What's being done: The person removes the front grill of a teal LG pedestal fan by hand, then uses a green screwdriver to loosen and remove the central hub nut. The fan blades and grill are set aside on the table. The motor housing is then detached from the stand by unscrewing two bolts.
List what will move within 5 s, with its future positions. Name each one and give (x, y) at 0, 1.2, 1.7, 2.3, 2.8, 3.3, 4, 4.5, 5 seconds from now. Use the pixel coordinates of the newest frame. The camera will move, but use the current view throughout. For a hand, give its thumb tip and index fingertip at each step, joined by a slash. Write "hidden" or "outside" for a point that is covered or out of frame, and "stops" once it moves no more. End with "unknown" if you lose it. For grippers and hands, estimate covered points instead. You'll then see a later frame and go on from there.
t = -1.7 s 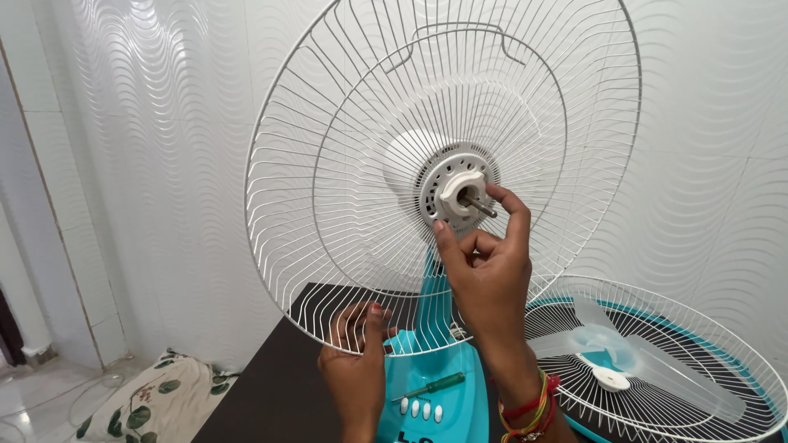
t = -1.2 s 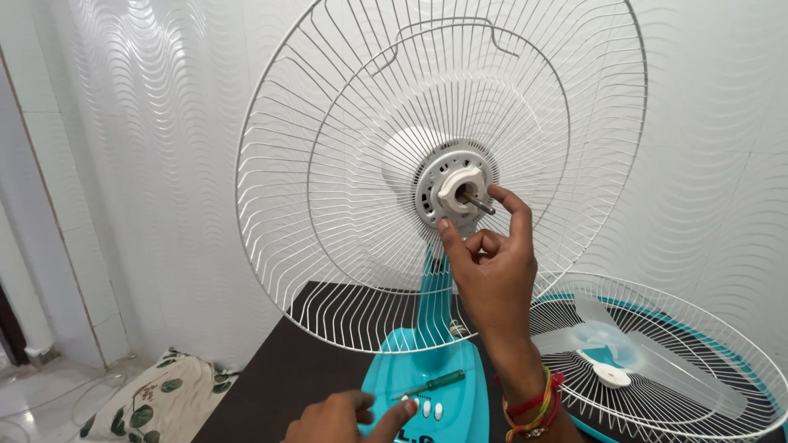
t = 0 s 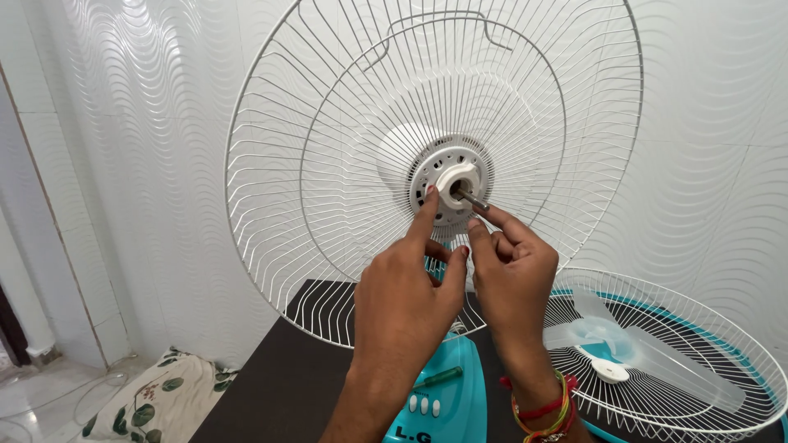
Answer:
left hand: (459, 257)/(429, 194) (465, 255)/(429, 197) (465, 252)/(416, 184) (461, 250)/(427, 203) (460, 247)/(422, 180) (462, 243)/(428, 197) (458, 244)/(426, 183) (452, 243)/(425, 191) (459, 240)/(434, 203)
right hand: (473, 224)/(474, 204) (480, 208)/(484, 193) (486, 193)/(483, 176) (473, 212)/(455, 169) (504, 207)/(498, 181) (478, 211)/(477, 168) (501, 209)/(491, 193) (477, 216)/(476, 175) (467, 218)/(476, 171)

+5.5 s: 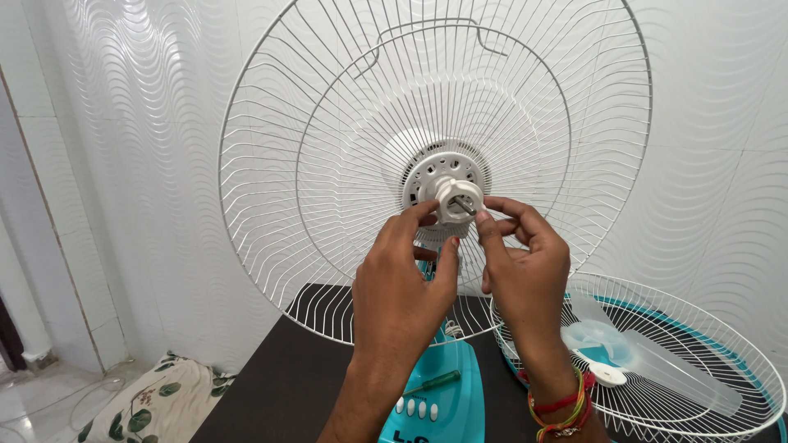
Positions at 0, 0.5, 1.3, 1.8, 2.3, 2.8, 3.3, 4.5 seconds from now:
white plastic ring nut: (459, 202) (458, 201) (483, 209) (521, 226) (559, 252) (603, 314) (613, 360) (614, 407)
left hand: (453, 245)/(431, 211) (453, 246)/(430, 209) (478, 259)/(457, 211) (519, 278)/(498, 230) (569, 311)/(544, 254) (629, 363)/(592, 295) (607, 355)/(605, 345) (629, 396)/(608, 389)
right hand: (481, 218)/(485, 202) (481, 218)/(483, 202) (513, 226)/(513, 208) (553, 243)/(552, 227) (599, 275)/(599, 258) (644, 336)/(646, 321) (665, 376)/(655, 365) (646, 406)/(645, 406)

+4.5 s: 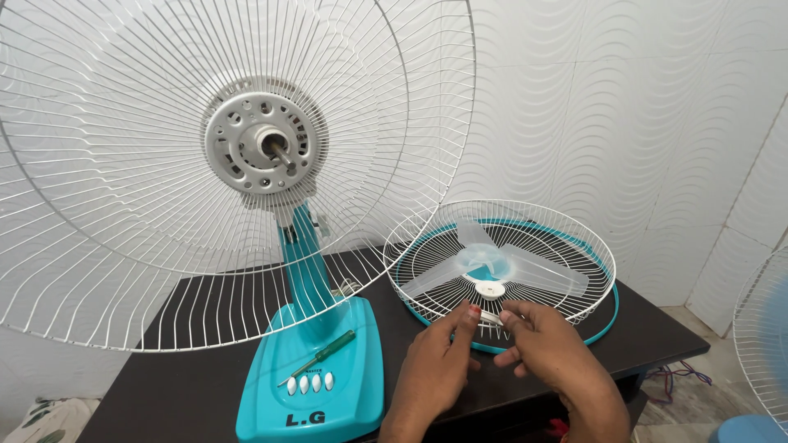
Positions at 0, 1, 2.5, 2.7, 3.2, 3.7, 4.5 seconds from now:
left hand: (477, 310)/(469, 307) (476, 309)/(466, 309) (71, 389)/(125, 366) outside/(8, 427) (49, 392)/outside (167, 342)/(46, 354) (173, 339)/(29, 360)
right hand: (502, 311)/(506, 310) (505, 314)/(509, 312) (425, 273)/(436, 269) (408, 278)/(439, 270) (367, 273)/(425, 255) (369, 270)/(428, 239) (365, 272)/(420, 239)

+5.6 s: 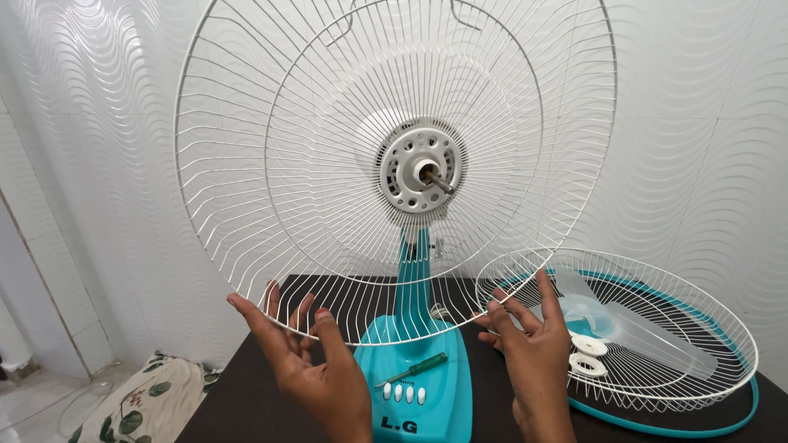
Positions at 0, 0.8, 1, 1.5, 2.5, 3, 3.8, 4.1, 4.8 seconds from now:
white wire rear fan grill: (411, 156) (416, 157) (417, 158) (418, 164) (424, 173) (426, 171) (442, 174) (466, 174) (559, 155)
left hand: (323, 314)/(229, 301) (326, 316)/(231, 295) (324, 317)/(233, 296) (298, 319)/(254, 289) (273, 319)/(225, 296) (267, 329)/(218, 299) (282, 343)/(226, 309) (303, 335)/(252, 305) (463, 332)/(340, 264)
right hand: (496, 297)/(544, 280) (501, 294)/(547, 284) (505, 296)/(550, 285) (520, 301)/(541, 289) (562, 291)/(539, 294) (568, 295)/(545, 294) (618, 289)/(564, 308) (648, 302)/(580, 310) (685, 319)/(612, 315)

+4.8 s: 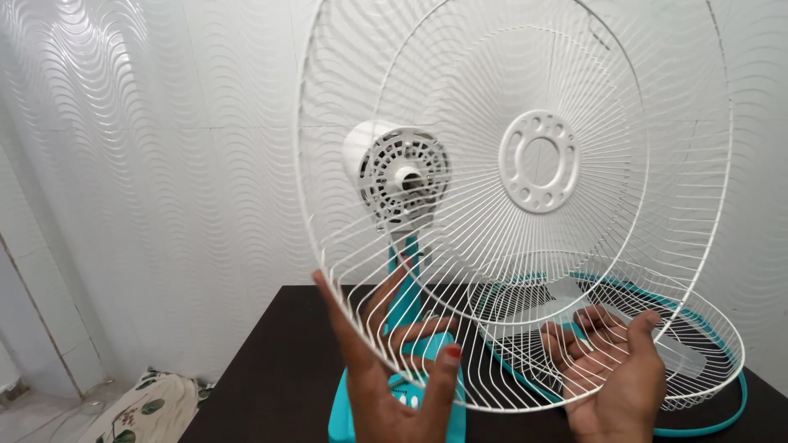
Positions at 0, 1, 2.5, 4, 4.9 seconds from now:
white wire rear fan grill: (532, 162) (683, 157) (650, 257) (611, 311) (608, 311)
left hand: (444, 340)/(320, 276) (583, 331)/(459, 239) (575, 310)/(488, 275) (555, 322)/(482, 300) (533, 329)/(487, 312)
right hand: (662, 319)/(593, 317) (777, 360)/(698, 342) (728, 350)/(715, 350) (668, 356)/(668, 379) (657, 345)/(725, 372)

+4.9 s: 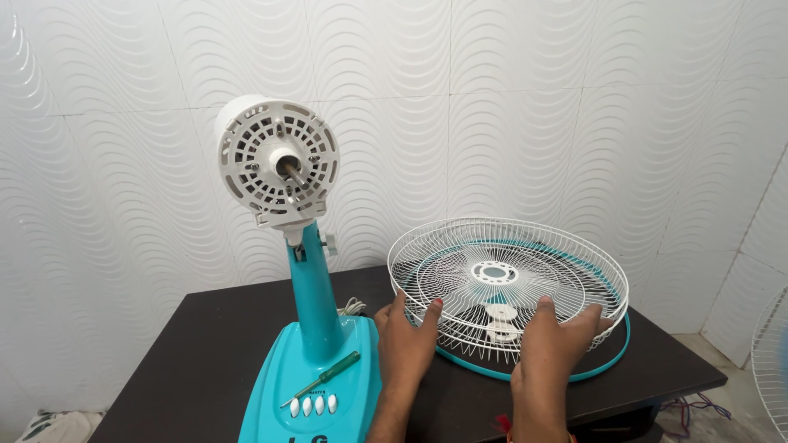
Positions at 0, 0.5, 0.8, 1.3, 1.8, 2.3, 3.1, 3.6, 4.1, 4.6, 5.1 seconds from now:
green screwdriver: (325, 377) (325, 377) (325, 377) (325, 377) (325, 377) (325, 377) (323, 379) (347, 328) (382, 277) (370, 271) (367, 267)
teal fan stand with white motor: (313, 285) (313, 285) (313, 285) (313, 285) (313, 285) (313, 285) (313, 285) (313, 285) (309, 288) (314, 292) (318, 302)
left hand: (439, 304)/(398, 294) (440, 311)/(405, 296) (443, 310)/(413, 293) (436, 315)/(402, 301) (403, 317)/(389, 304) (306, 317)/(305, 309) (307, 318)/(285, 299) (306, 284)/(268, 262) (328, 271)/(308, 268) (331, 278)/(313, 275) (337, 292)/(308, 284)
right hand: (541, 300)/(597, 313) (540, 301)/(597, 320) (536, 297)/(597, 317) (536, 293)/(594, 302) (477, 285)/(485, 269) (386, 327)/(369, 315) (335, 384)/(337, 371) (357, 329)/(360, 315) (399, 289)/(409, 270) stops

